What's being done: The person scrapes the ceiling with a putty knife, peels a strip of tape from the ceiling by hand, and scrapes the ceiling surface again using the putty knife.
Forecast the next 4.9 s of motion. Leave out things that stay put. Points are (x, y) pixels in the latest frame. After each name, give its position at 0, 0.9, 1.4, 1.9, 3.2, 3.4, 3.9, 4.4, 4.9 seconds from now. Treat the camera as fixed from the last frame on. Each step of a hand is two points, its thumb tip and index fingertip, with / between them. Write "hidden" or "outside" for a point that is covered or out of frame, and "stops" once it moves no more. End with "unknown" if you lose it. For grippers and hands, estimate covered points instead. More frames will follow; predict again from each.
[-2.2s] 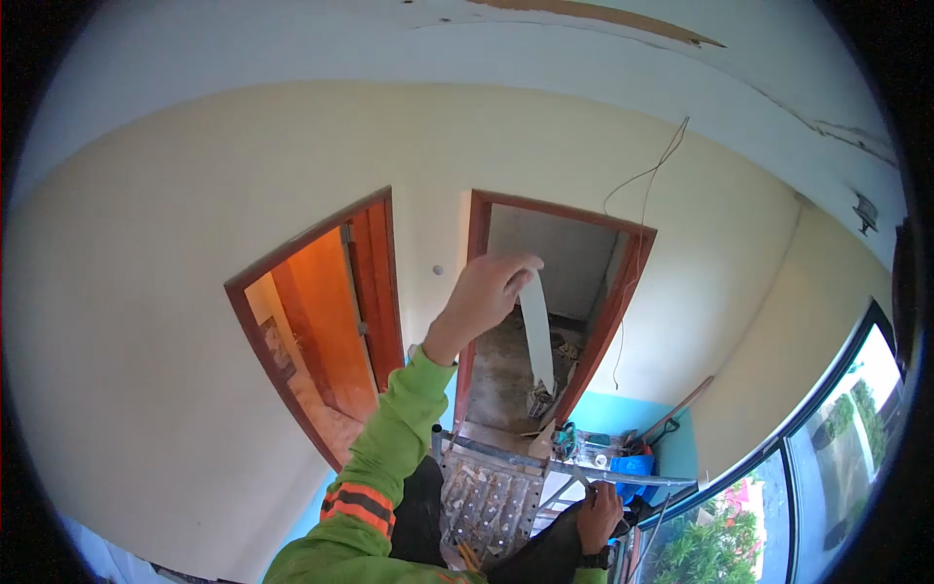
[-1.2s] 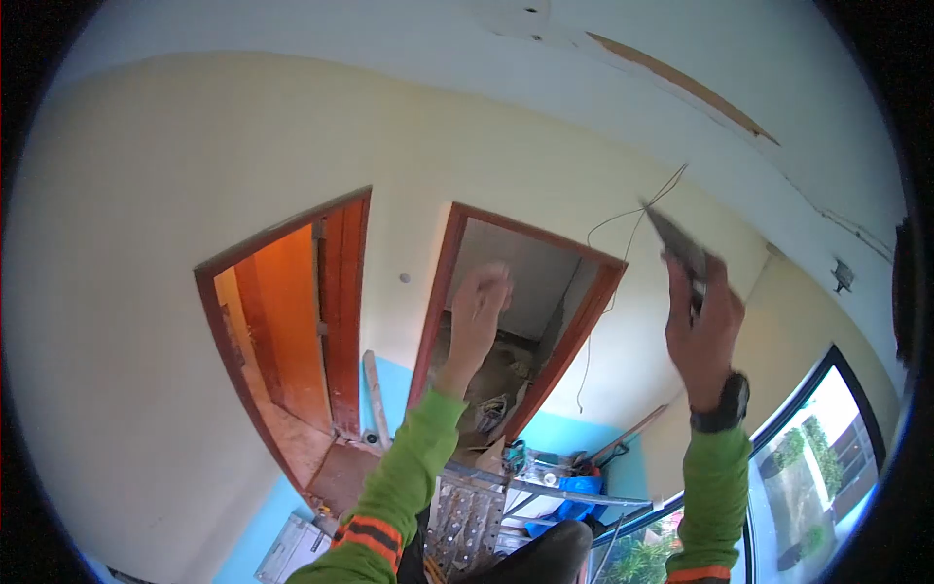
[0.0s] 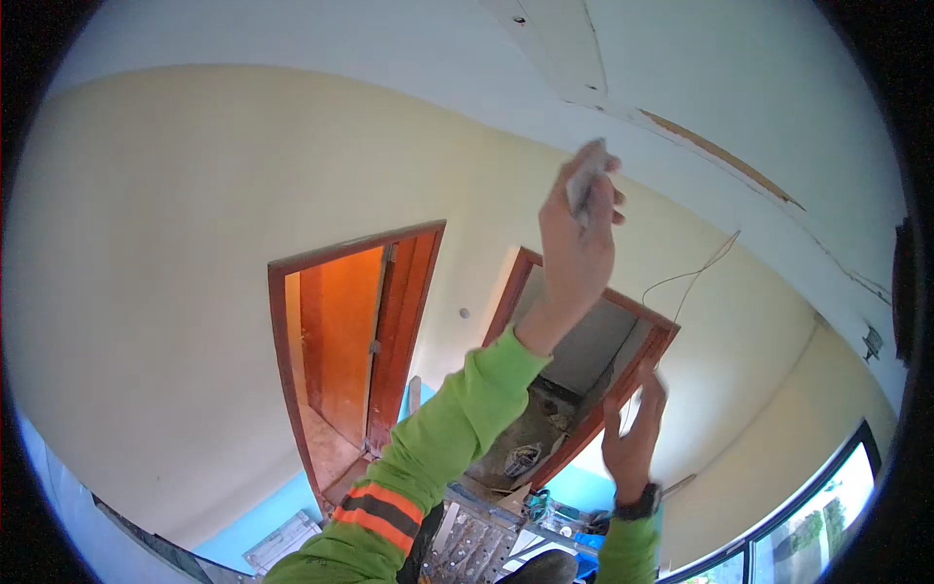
putty knife with black handle: (587, 182) (504, 94) (516, 115) (520, 142) (557, 152) (563, 152) (569, 154) (554, 161) (556, 160)
left hand: (603, 179)/(608, 153) (528, 66)/(519, 38) (524, 68)/(522, 27) (519, 52)/(539, 45) (534, 50)/(547, 41) (534, 52)/(547, 40) (532, 52)/(554, 44) (512, 55)/(546, 36) (542, 64)/(552, 53)
right hand: (608, 405)/(641, 368) (543, 533)/(550, 525) (546, 533)/(552, 525) stops

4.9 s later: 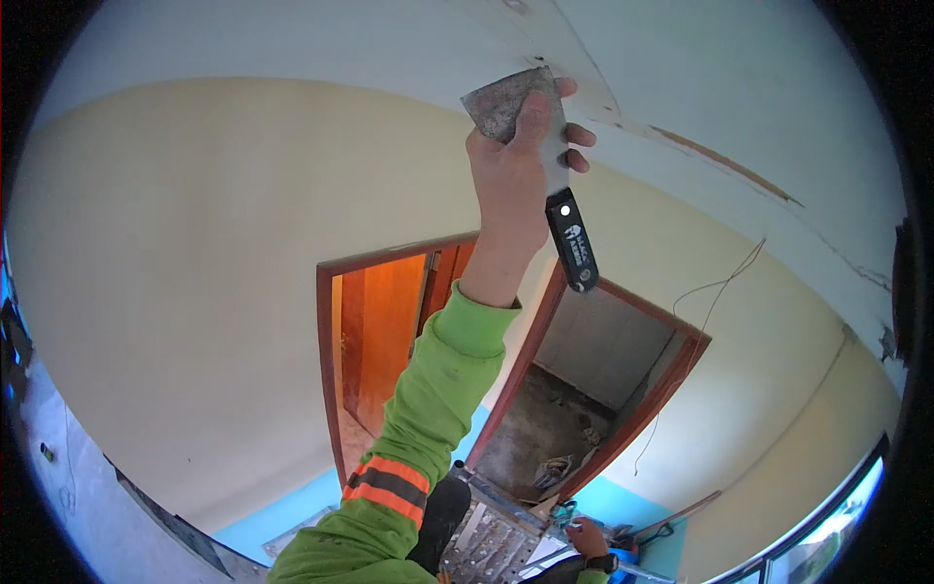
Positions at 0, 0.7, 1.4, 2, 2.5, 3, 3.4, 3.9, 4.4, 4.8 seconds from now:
putty knife with black handle: (555, 172) (558, 163) (566, 171) (551, 175) (557, 173) (570, 240) (583, 208) (625, 201) (625, 204) (618, 215)
left hand: (537, 94)/(549, 81) (542, 83)/(553, 79) (535, 87)/(551, 75) (541, 103)/(543, 88) (544, 105)/(545, 73) (559, 116)/(555, 86) (538, 30)/(505, 25) (527, 18)/(516, 25) (515, 16)/(515, 22) (528, 24)/(532, 34)

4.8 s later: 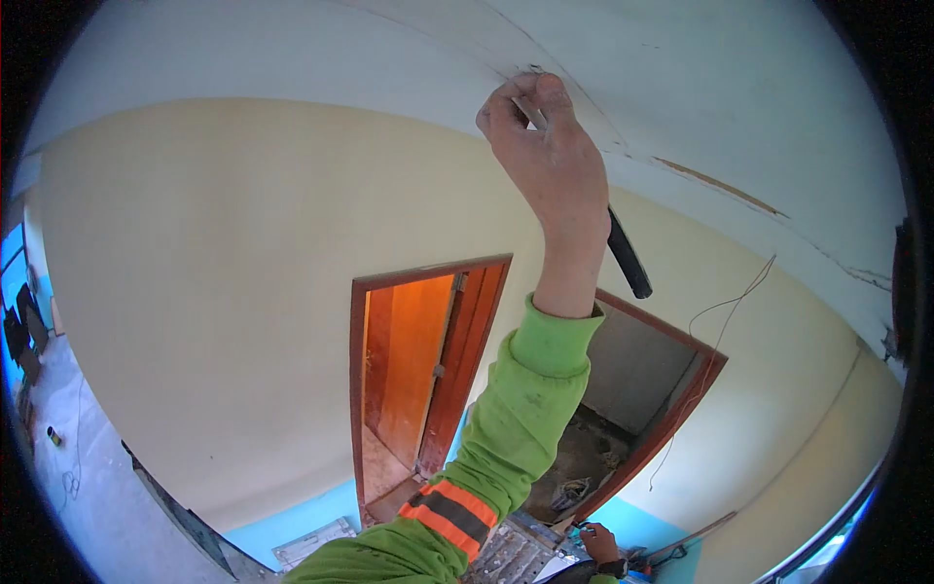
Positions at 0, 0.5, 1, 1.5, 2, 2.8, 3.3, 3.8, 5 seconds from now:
putty knife with black handle: (614, 231) (591, 240) (604, 238) (567, 241) (530, 261) (610, 229) (600, 201) (616, 214) (622, 222)
left hand: (545, 84)/(549, 89) (537, 86)/(536, 90) (529, 84)/(532, 87) (513, 75)/(521, 89) (492, 105)/(500, 106) (595, 160)/(593, 155) (597, 154)/(594, 146) (600, 153)/(601, 152) (585, 151)/(600, 145)
right hand: (579, 534)/(587, 527) (578, 535)/(585, 529) (577, 535)/(585, 529) (573, 534)/(580, 530) (570, 538)/(578, 533) (588, 499)/(597, 487) (583, 548)/(589, 543) stops

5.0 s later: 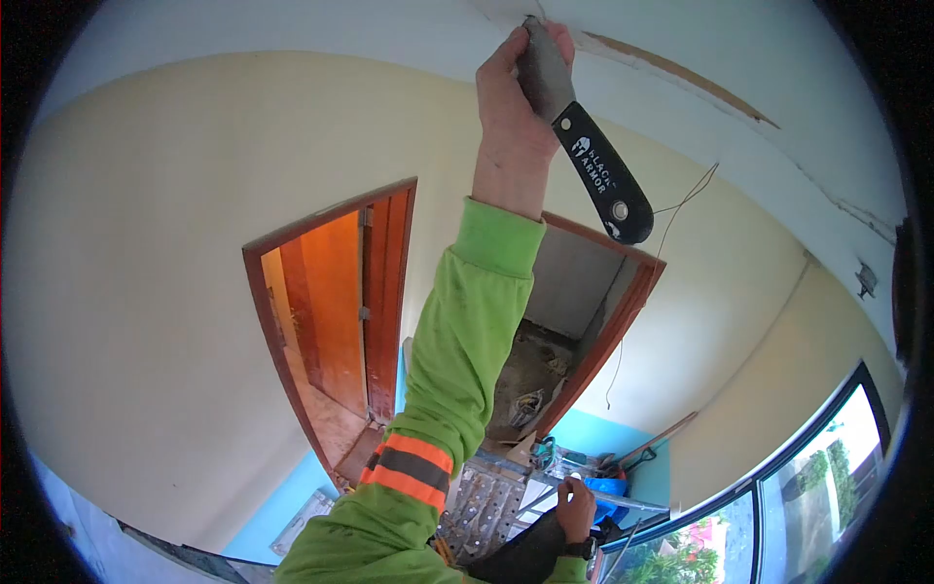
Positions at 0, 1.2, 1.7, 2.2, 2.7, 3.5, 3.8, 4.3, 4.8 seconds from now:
left hand: (512, 34)/(532, 27) (536, 30)/(543, 28) (515, 32)/(534, 30) (534, 37)/(540, 34) (519, 28)/(537, 27) (537, 32)/(545, 30) (533, 32)/(540, 30) (529, 30)/(538, 28) (526, 27)/(533, 28)

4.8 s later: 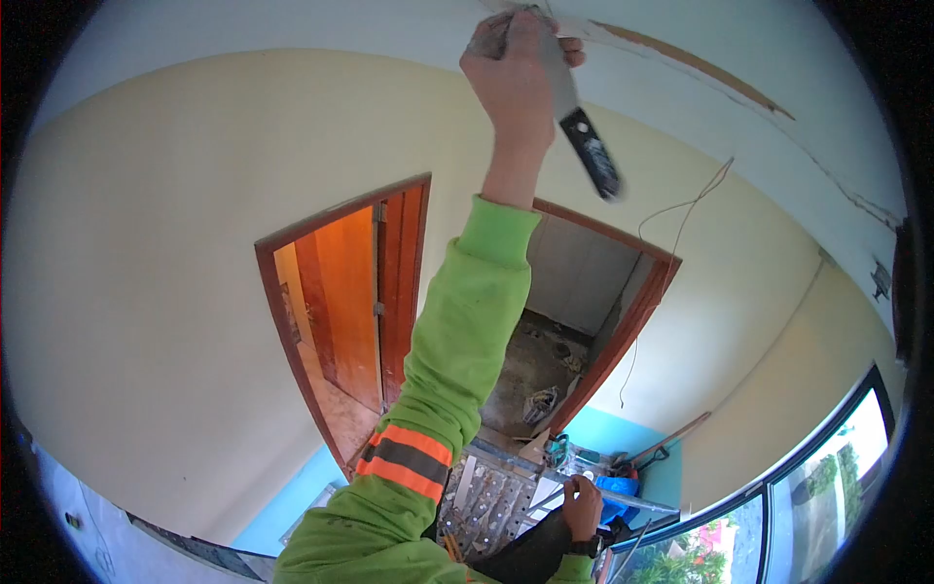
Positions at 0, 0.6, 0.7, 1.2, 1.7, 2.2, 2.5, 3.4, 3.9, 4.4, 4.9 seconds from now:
putty knife with black handle: (563, 99) (560, 98) (563, 102) (570, 112) (563, 102) (564, 100) (564, 96) (573, 109) (569, 98) (563, 148) (609, 177)
left hand: (529, 16)/(538, 17) (503, 15)/(528, 17) (507, 18)/(529, 21) (510, 21)/(535, 20) (516, 19)/(539, 23) (511, 16)/(530, 20) (523, 21)/(532, 19) (526, 20)/(542, 19) (525, 18)/(539, 18) (513, 50)/(543, 45) (583, 68)/(580, 73)
right hand: (569, 485)/(575, 478) (569, 485)/(574, 479) (567, 484)/(573, 478) (569, 485)/(574, 477) (568, 484)/(574, 477) (567, 483)/(573, 479) (567, 485)/(573, 478) (568, 485)/(574, 477) (568, 484)/(574, 478) (568, 484)/(574, 479) (650, 321)/(664, 267)

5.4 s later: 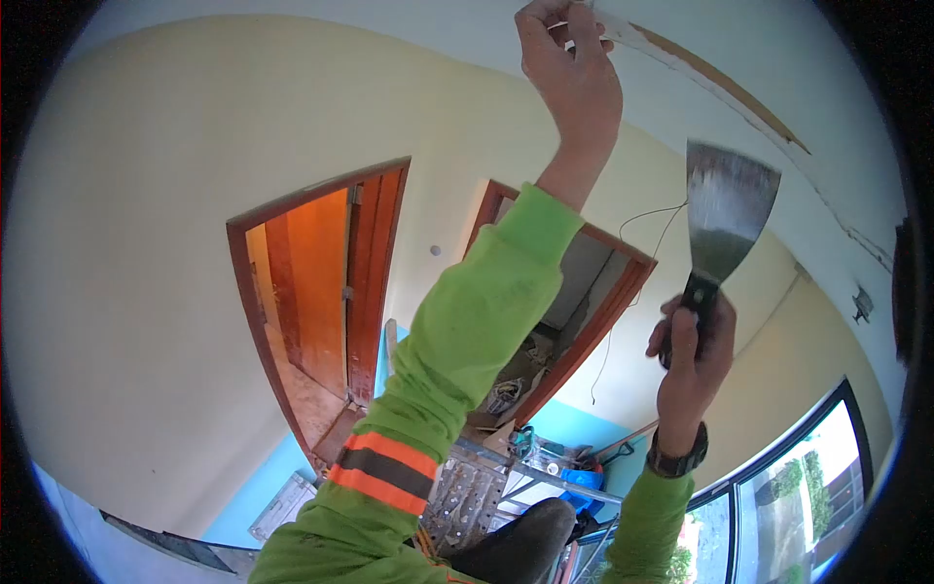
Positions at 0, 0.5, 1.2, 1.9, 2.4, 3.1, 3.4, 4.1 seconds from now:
putty knife with black handle: (712, 263) (584, 437) (570, 449) (572, 451) (571, 450) (571, 453) (575, 453) (695, 83)
left hand: (582, 7)/(580, 8) (585, 2)/(588, 9) outside/(570, 9) (572, 5)/(573, 3) (574, 8)/outside (573, 3)/outside (550, 1)/(556, 5) (567, 7)/(582, 10)
right hand: (686, 313)/(695, 284) (572, 464)/(584, 454) (559, 473)/(572, 463) (560, 475)/(572, 466) (558, 477)/(571, 468) (559, 478)/(571, 468) (561, 479)/(574, 469) (731, 163)/(732, 108)

